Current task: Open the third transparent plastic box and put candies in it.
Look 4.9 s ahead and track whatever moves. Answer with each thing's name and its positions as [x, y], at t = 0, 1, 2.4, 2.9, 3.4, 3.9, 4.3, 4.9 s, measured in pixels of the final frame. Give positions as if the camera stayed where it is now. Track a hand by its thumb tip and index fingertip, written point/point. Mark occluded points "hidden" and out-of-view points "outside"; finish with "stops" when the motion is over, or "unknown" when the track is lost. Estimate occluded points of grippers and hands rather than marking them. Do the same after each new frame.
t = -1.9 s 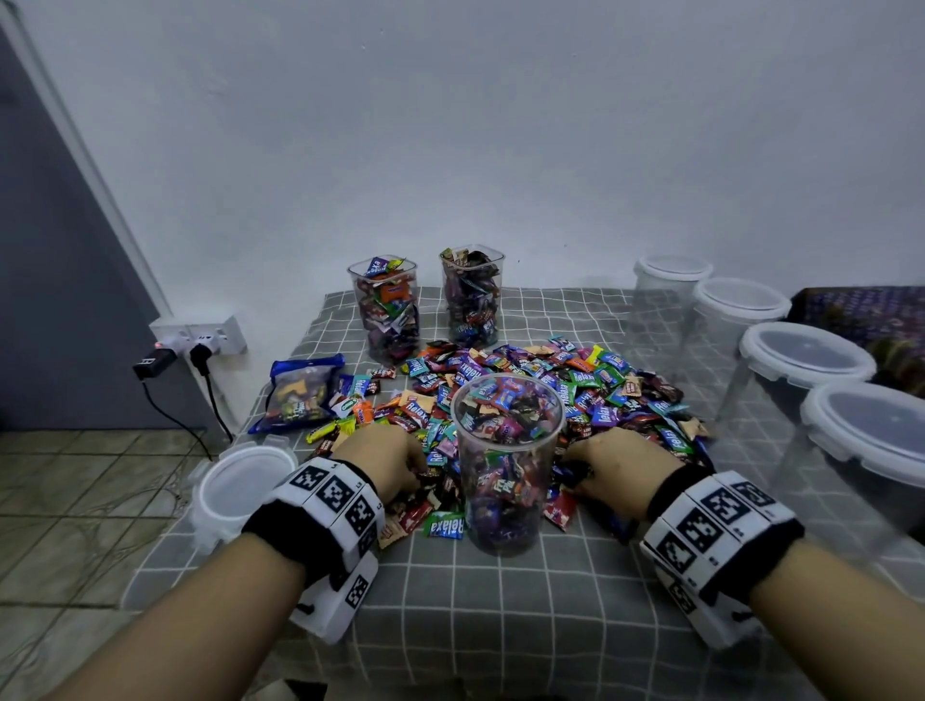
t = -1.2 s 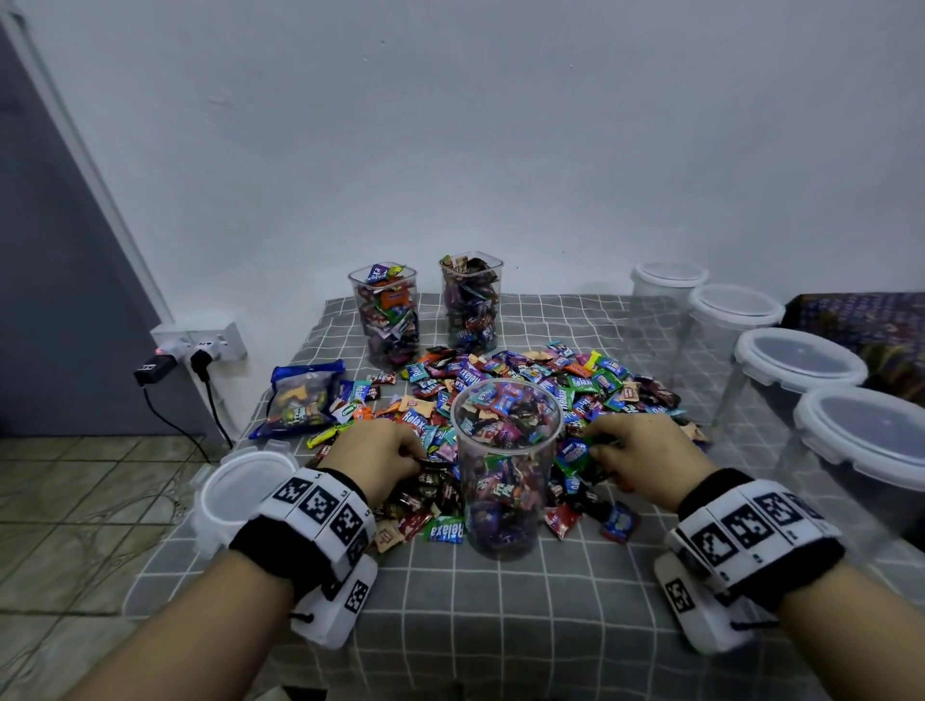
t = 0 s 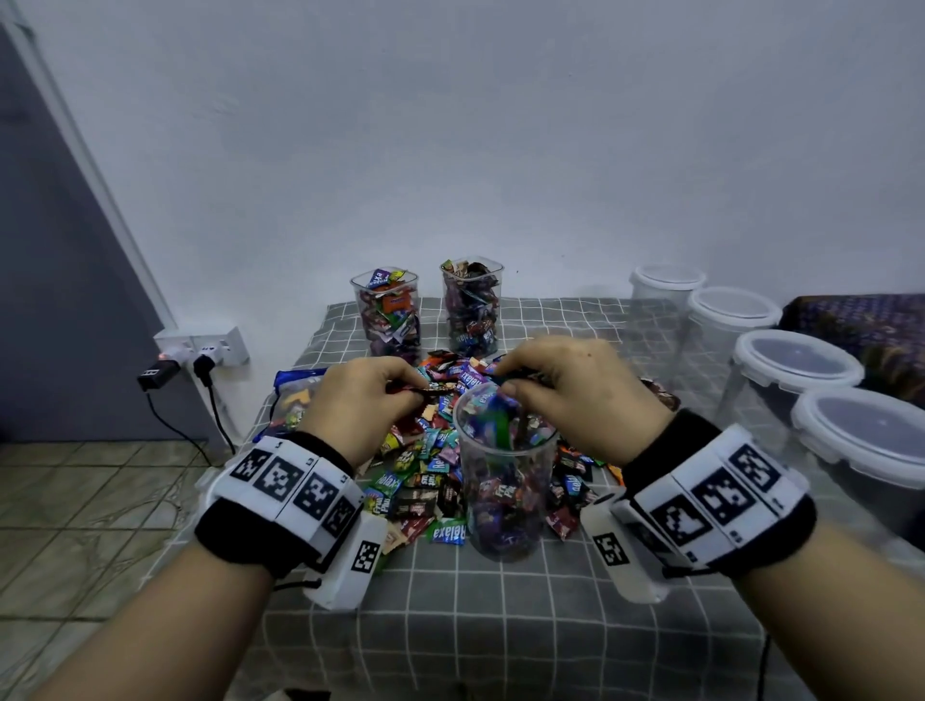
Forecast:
handful of candies with dark and red wrappers: [431, 389] [502, 381] hidden hidden hidden hidden hidden hidden
handful of candies with dark brown wrappers: hidden hidden hidden hidden hidden hidden [567, 462] [590, 401]
left hand: [417, 396]/[432, 391] [496, 374]/[510, 362] [407, 528]/[407, 541] [411, 451]/[411, 456] [453, 537]/[453, 442] [434, 478]/[444, 474] [435, 469]/[432, 465] [430, 434]/[435, 426]
right hand: [500, 377]/[488, 367] [501, 480]/[516, 392] [596, 528]/[607, 529] [577, 439]/[581, 430] [556, 529]/[534, 431] [565, 472]/[548, 456] [560, 464]/[547, 458] [581, 413]/[577, 398]

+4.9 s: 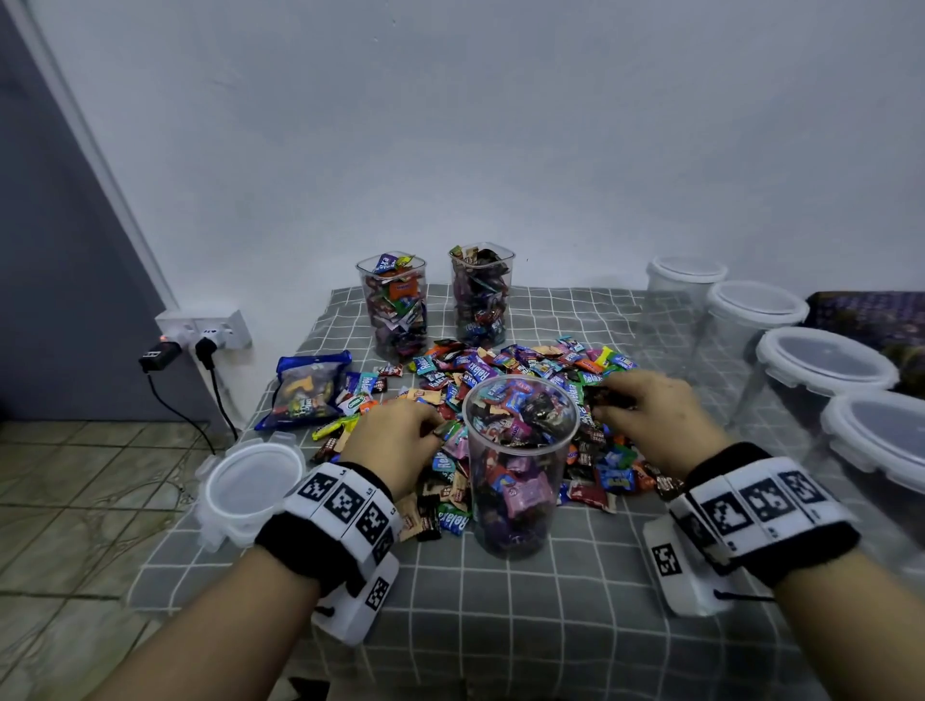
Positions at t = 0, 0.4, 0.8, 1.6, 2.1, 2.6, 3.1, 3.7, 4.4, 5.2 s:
handful of candies with dark brown wrappers: [604, 397] [565, 350] hidden hidden hidden hidden hidden hidden hidden hidden
handful of assorted wrapped candies: [432, 425] [431, 418] [426, 407] [521, 382] hidden hidden hidden hidden hidden hidden
handful of candies with purple wrappers: hidden hidden hidden hidden hidden hidden hidden hidden [587, 409] [596, 387]
left hand: [437, 427]/[441, 418] [432, 414]/[435, 404] [434, 408]/[436, 390] [534, 382]/[547, 352] [524, 368]/[541, 353] [408, 395]/[385, 411] [414, 424]/[367, 412] [443, 460]/[425, 405] [422, 430]/[424, 436] [435, 397]/[443, 400]
right hand: [595, 409]/[590, 394] [546, 367]/[537, 342] [533, 389]/[515, 347] [525, 461]/[529, 371] [523, 432]/[530, 370] [613, 393]/[656, 389] [591, 431]/[626, 436] [575, 461]/[581, 400] [587, 416]/[582, 409] [594, 392]/[595, 390]

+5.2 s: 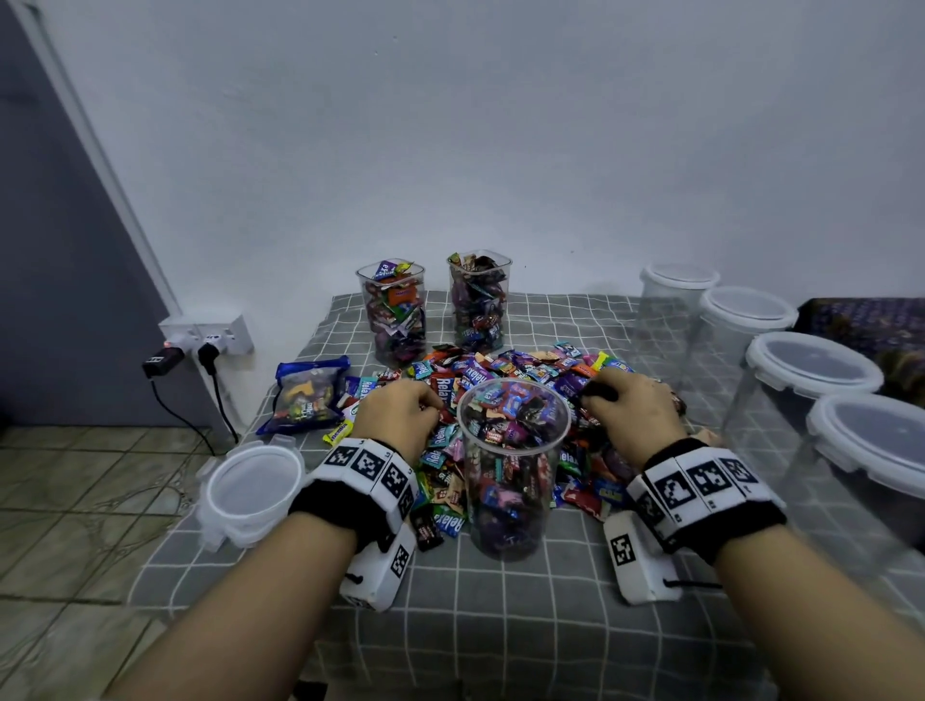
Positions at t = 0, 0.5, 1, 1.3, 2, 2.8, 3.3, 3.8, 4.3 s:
handful of candies with purple wrappers: [590, 390] [533, 368] hidden hidden hidden hidden hidden hidden hidden
handful of candies with red wrappers: [441, 392] [444, 390] [436, 337] [507, 332] [500, 389] hidden hidden hidden hidden
left hand: [432, 400]/[440, 403] [440, 399]/[445, 403] [437, 361]/[449, 355] [504, 360]/[517, 357] [521, 386]/[532, 384] [431, 482]/[394, 408] [439, 484]/[447, 432] [430, 442]/[441, 435] [433, 417]/[440, 418]
right hand: [588, 396]/[589, 393] [544, 377]/[532, 373] [513, 449]/[518, 357] [507, 473]/[516, 369] [506, 471]/[519, 373] [591, 477]/[614, 405] [570, 478]/[561, 406] [583, 441]/[570, 421] [594, 426]/[581, 428]

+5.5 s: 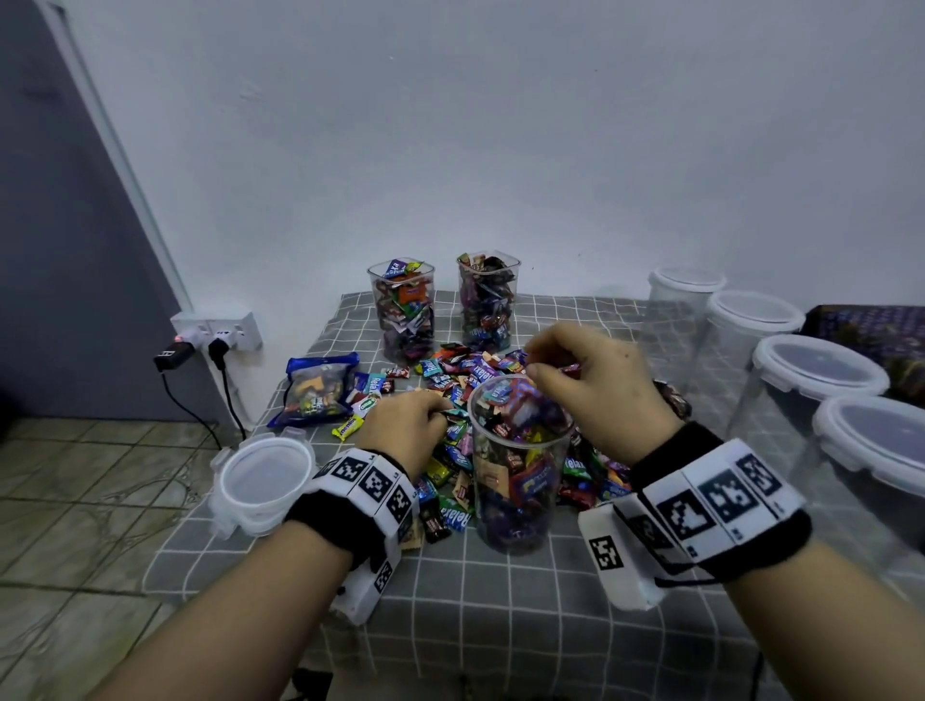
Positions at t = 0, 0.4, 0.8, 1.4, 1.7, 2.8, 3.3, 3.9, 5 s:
handful of candies with light blue wrappers: [441, 412] [425, 395] [503, 317] [520, 371] [522, 405] hidden hidden hidden hidden
left hand: [436, 409]/[452, 403] [424, 392]/[441, 383] [491, 323]/[512, 309] [545, 375]/[576, 357] [553, 366]/[571, 359] [451, 511]/[453, 524] [448, 486]/[458, 497] [451, 449]/[459, 460] [463, 430]/[466, 432]
right hand: [529, 365]/[521, 352] [511, 468]/[529, 367] [506, 469]/[532, 381] [504, 465]/[534, 377] [509, 467]/[531, 375] [579, 459]/[610, 457] [595, 485]/[595, 493] [576, 444]/[568, 442] [566, 446]/[555, 403]

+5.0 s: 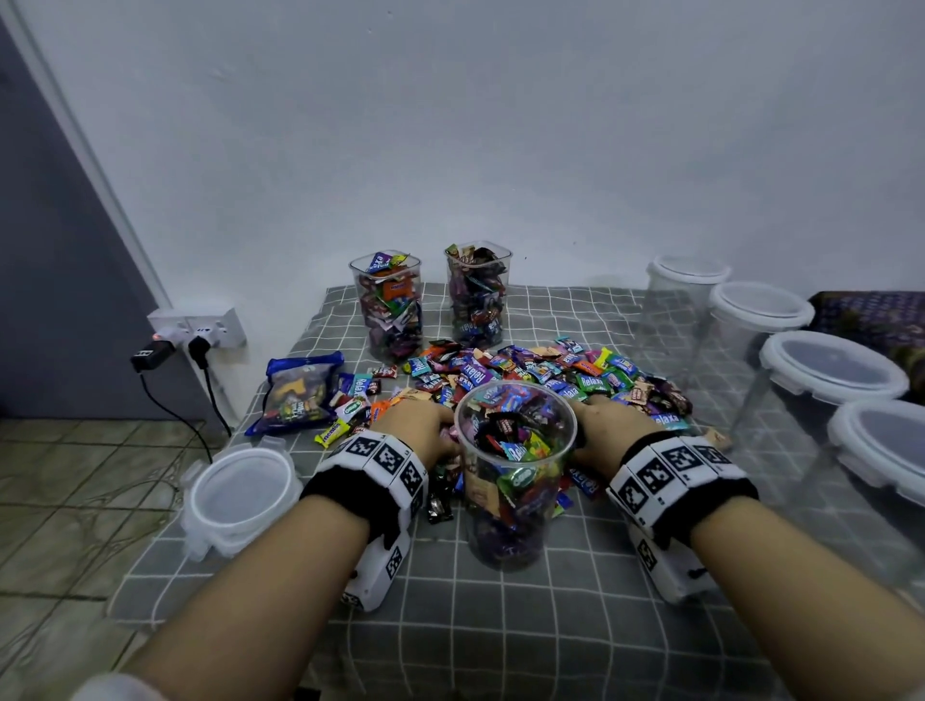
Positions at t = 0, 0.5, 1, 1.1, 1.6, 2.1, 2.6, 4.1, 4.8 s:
handful of candies with green and blue wrappers: hidden hidden [593, 404] [602, 392] [573, 328] [494, 408] hidden hidden hidden
left hand: [453, 435]/[457, 436] [453, 413]/[458, 409] [459, 397]/[461, 390] [457, 396]/[464, 388] [462, 396]/[467, 388] [462, 397]/[468, 385] [445, 383]/[451, 365] [430, 360]/[429, 336] [393, 424]/[365, 437]
right hand: [562, 449]/[550, 403] [569, 429]/[568, 428] [585, 410]/[587, 412] [589, 401]/[591, 400] [550, 334]/[559, 339] [504, 403]/[490, 380] [499, 485]/[520, 366] [531, 533]/[543, 368] [603, 429]/[662, 408]

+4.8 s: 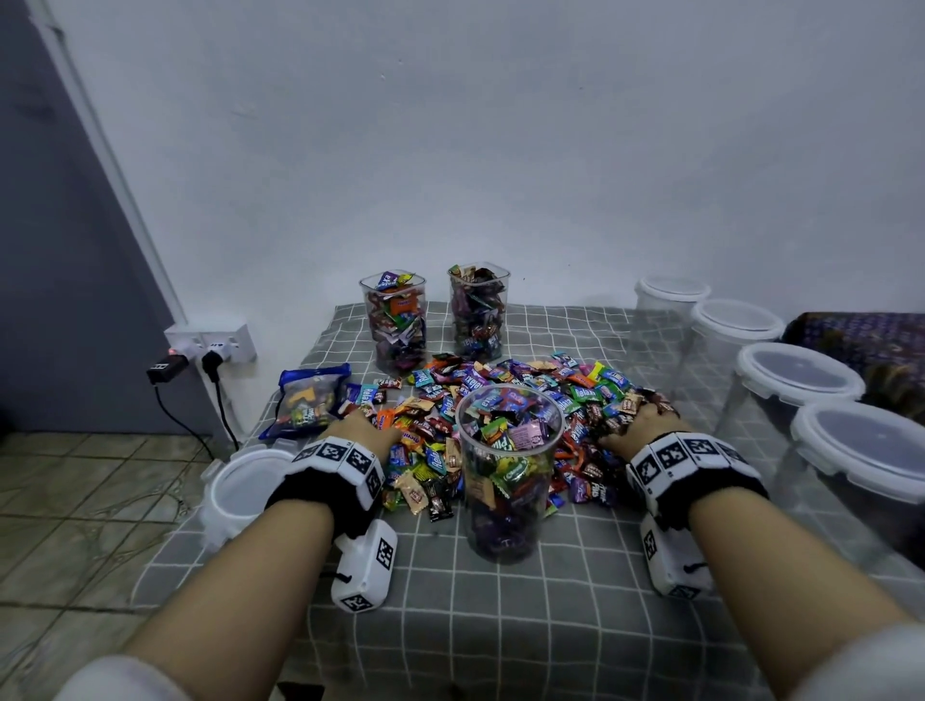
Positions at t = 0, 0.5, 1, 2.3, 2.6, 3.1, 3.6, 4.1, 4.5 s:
handful of candies with red and black wrappers: hidden hidden hidden [562, 352] [531, 370] hidden hidden hidden hidden
handful of candies with a yellow wrapper: hidden hidden hidden [449, 391] [447, 389] [435, 380] [487, 319] [527, 411] [539, 435]
left hand: [398, 429]/[371, 442] [444, 436]/[411, 409] [448, 449]/[452, 447] [455, 398]/[453, 406] [454, 401]/[453, 406] [442, 398]/[448, 401] [482, 348]/[491, 344] [533, 385]/[543, 381] [541, 428]/[550, 421]
right hand: [595, 437]/[651, 417] [548, 441]/[582, 417] [547, 445]/[540, 414] [569, 362]/[556, 356] [535, 381]/[520, 377] [527, 394]/[524, 378] [508, 474]/[513, 383] [500, 472]/[511, 384] [506, 476]/[511, 387]

